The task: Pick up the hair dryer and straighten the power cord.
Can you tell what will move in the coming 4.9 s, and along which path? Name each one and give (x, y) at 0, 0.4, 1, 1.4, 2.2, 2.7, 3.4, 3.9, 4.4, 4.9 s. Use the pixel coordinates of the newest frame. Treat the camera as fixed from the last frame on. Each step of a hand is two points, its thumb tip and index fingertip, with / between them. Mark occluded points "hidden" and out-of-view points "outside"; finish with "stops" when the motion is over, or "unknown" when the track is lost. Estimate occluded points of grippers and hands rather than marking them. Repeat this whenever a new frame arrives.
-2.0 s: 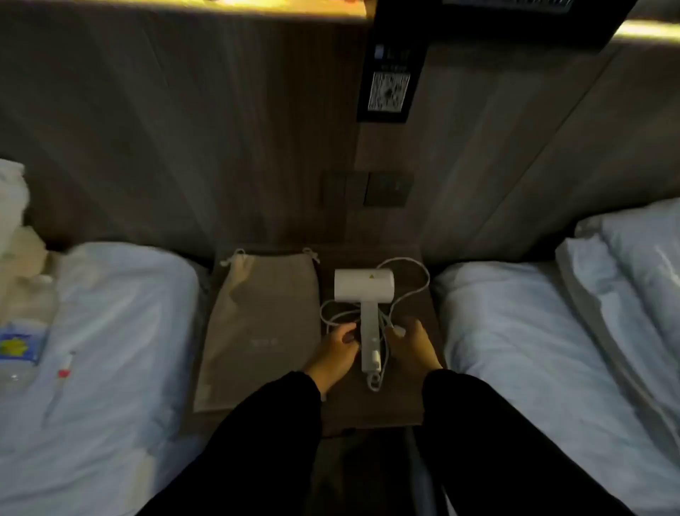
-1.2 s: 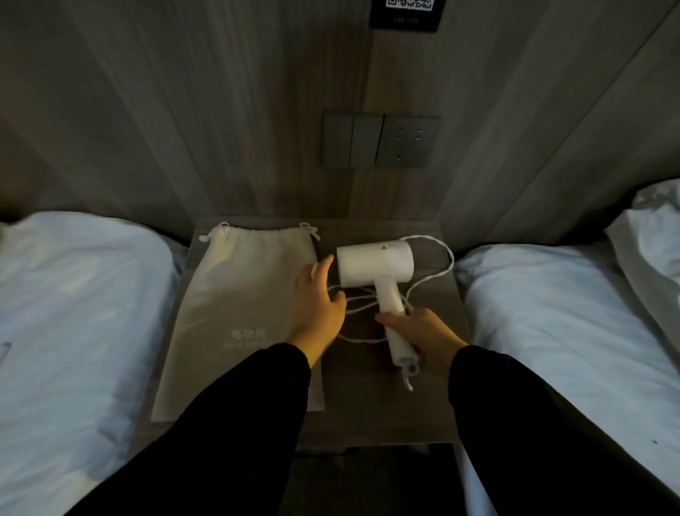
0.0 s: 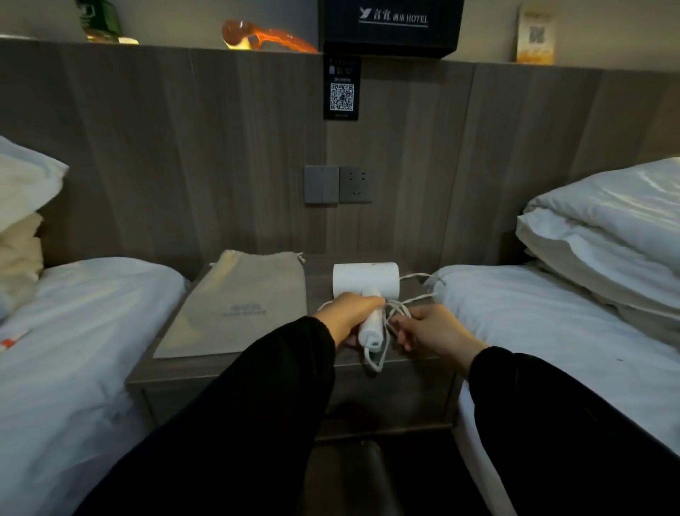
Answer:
white hair dryer with power cord: (368, 293) (345, 261) (338, 286) (346, 282) (349, 292) (350, 299) (344, 294) (344, 295) (342, 296) (342, 304)
left hand: (389, 298)/(372, 308) (358, 269)/(344, 277) (353, 290)/(345, 299) (358, 291)/(353, 304) (357, 402)/(362, 378) (384, 404)/(396, 406) (354, 388)/(363, 396) (371, 394)/(370, 408) (349, 384)/(352, 402) (312, 366)/(319, 385)
right hand: (398, 316)/(401, 336) (445, 294)/(445, 314) (444, 311)/(455, 339) (420, 316)/(420, 320) (429, 370)/(416, 368) (423, 397)/(405, 392) (426, 455)/(429, 476) (392, 430)/(393, 410) (392, 405)/(389, 408) (401, 388)/(398, 370)

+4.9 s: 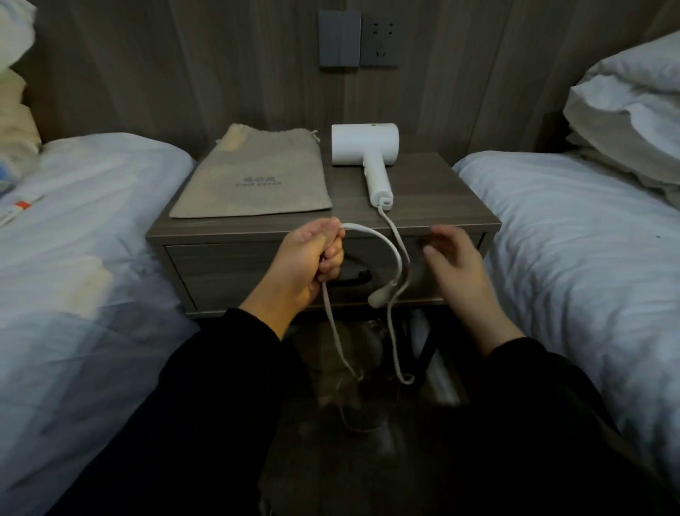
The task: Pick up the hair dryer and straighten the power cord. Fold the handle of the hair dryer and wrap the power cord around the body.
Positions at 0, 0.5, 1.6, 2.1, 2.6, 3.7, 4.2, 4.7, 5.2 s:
white hair dryer with power cord: (369, 154) (369, 156) (367, 154) (364, 150) (362, 151) (349, 242) (346, 261) (333, 248) (330, 262)
left hand: (335, 221)/(342, 236) (353, 334)/(360, 337) (387, 282)/(391, 295) (318, 217)/(306, 185) (318, 219)/(304, 195) (346, 238)/(340, 227) (343, 234)/(323, 218) (324, 218)/(298, 218) (310, 210)/(295, 210)
right hand: (425, 249)/(422, 233) (472, 225)/(466, 231) (413, 295)/(417, 311) (400, 184)/(410, 175) (364, 184)/(377, 186) (419, 248)/(407, 260) (398, 259)/(431, 297) (386, 241)/(401, 289) (387, 243)/(402, 295)

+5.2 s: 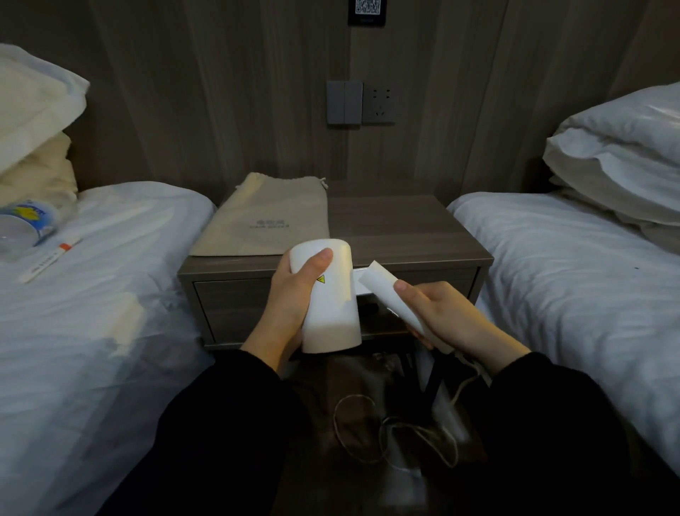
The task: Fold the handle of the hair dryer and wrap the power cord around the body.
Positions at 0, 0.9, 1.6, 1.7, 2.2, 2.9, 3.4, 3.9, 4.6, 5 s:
white hair dryer with power cord: (345, 295) (399, 315) (377, 317) (384, 321) (363, 287) (329, 269) (374, 309) (384, 347) (402, 353) (395, 353)
left hand: (326, 250)/(311, 250) (367, 348)/(370, 269) (356, 371)/(354, 315) (363, 375)/(360, 327) (354, 333)/(352, 310) (337, 307)/(313, 290) (352, 348)/(342, 294) (356, 371)/(358, 325) (373, 387)/(406, 325) (369, 384)/(399, 324)
right hand: (393, 278)/(409, 323) (418, 280)/(454, 311) (454, 274)/(440, 265) (457, 270)/(445, 258) (397, 320)/(393, 319) (367, 349)/(355, 341) (386, 313)/(401, 309) (412, 308)/(410, 306) (409, 303)/(415, 332) (406, 305)/(407, 320)

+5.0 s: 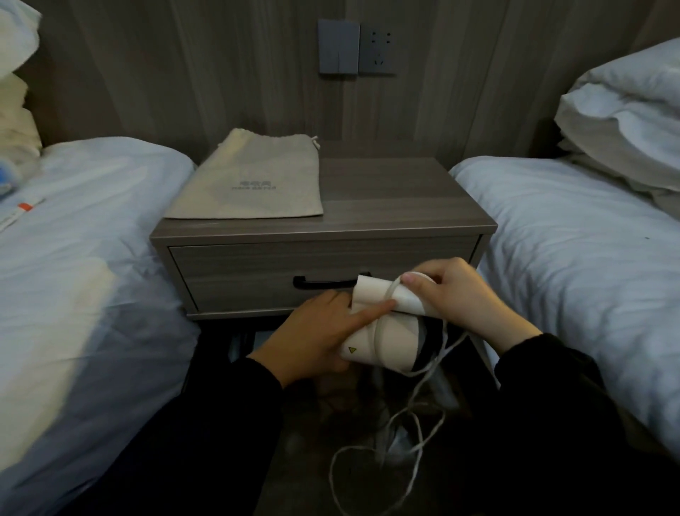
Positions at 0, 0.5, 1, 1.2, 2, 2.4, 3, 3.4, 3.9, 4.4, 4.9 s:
white hair dryer with power cord: (388, 325) (360, 289) (368, 306) (376, 301) (342, 243) (356, 260) (369, 282) (378, 295) (389, 318) (385, 317) (385, 312)
left hand: (360, 356)/(393, 295) (345, 339)/(348, 252) (349, 355)/(362, 266) (356, 351)/(365, 265) (350, 293)/(320, 204) (355, 310)/(353, 225) (345, 329)/(366, 251) (349, 338)/(381, 266) (361, 349)/(402, 287) (346, 353)/(381, 294) (361, 356)/(381, 286)
right hand: (401, 274)/(401, 291) (406, 290)/(419, 299) (454, 246)/(454, 267) (438, 268)/(438, 283) (381, 298)/(399, 315) (387, 307)/(395, 313) (398, 273)/(414, 273) (433, 251)/(423, 248) (407, 270)/(396, 267) (409, 267)/(417, 272) (451, 269)/(443, 261)

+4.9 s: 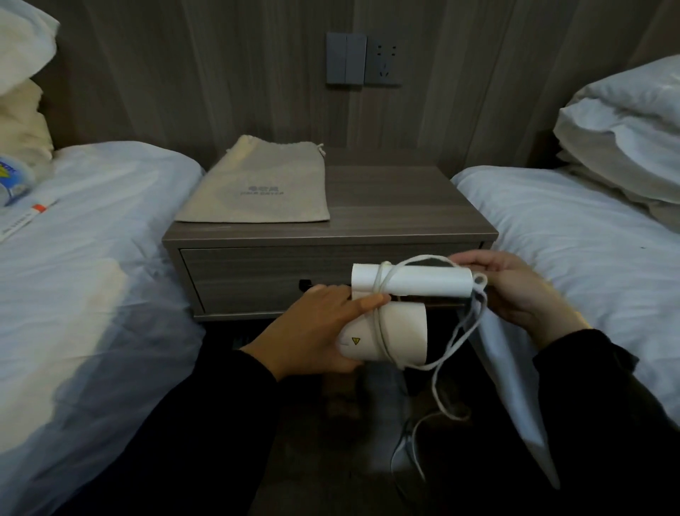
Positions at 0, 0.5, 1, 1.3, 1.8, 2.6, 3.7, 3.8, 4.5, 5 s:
white hair dryer with power cord: (390, 315) (372, 272) (364, 267) (363, 270) (349, 253) (358, 285) (392, 323) (392, 322) (377, 313) (350, 280)
left hand: (367, 358)/(387, 290) (374, 324)/(351, 240) (364, 309)/(336, 233) (366, 310)/(332, 233) (348, 307)/(331, 220) (347, 323)/(361, 248) (359, 356)/(399, 294) (362, 353)/(399, 293) (350, 351)/(382, 282) (334, 330)/(344, 247)
right hand: (454, 275)/(446, 267) (416, 283)/(417, 293) (409, 268)/(414, 298) (403, 287)/(410, 317) (398, 296)/(424, 314) (384, 341)/(405, 348) (410, 278)/(413, 275) (412, 280)/(403, 272) (404, 282)/(404, 259) (392, 305)/(413, 320)

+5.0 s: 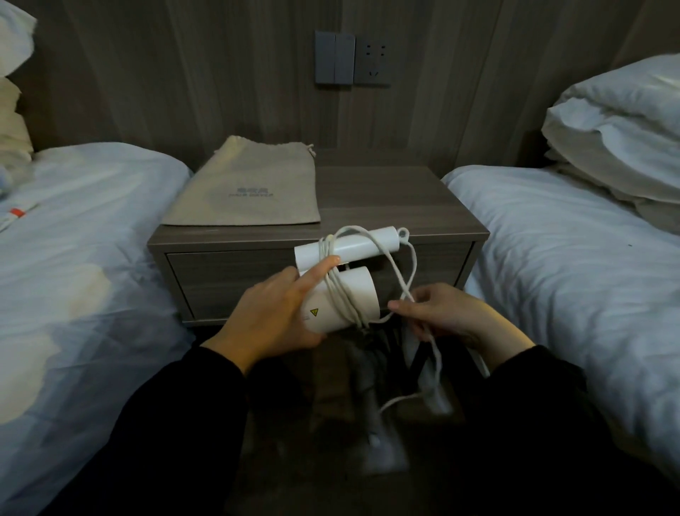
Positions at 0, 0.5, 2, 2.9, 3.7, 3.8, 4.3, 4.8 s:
white hair dryer with power cord: (341, 283) (350, 297) (344, 254) (358, 289) (386, 323) (387, 327) (385, 330) (390, 306)
left hand: (327, 333)/(335, 249) (332, 348)/(344, 257) (355, 306)/(320, 221) (336, 332)/(359, 258) (353, 355)/(397, 290) (355, 363)/(398, 296) (353, 360)/(385, 300) (376, 362)/(380, 267)
right hand: (384, 307)/(405, 322) (457, 257)/(457, 247) (369, 284)/(391, 320) (393, 294)/(394, 301) (407, 271)/(404, 272) (401, 276)/(398, 277) (429, 274)/(446, 290) (442, 280)/(434, 279)

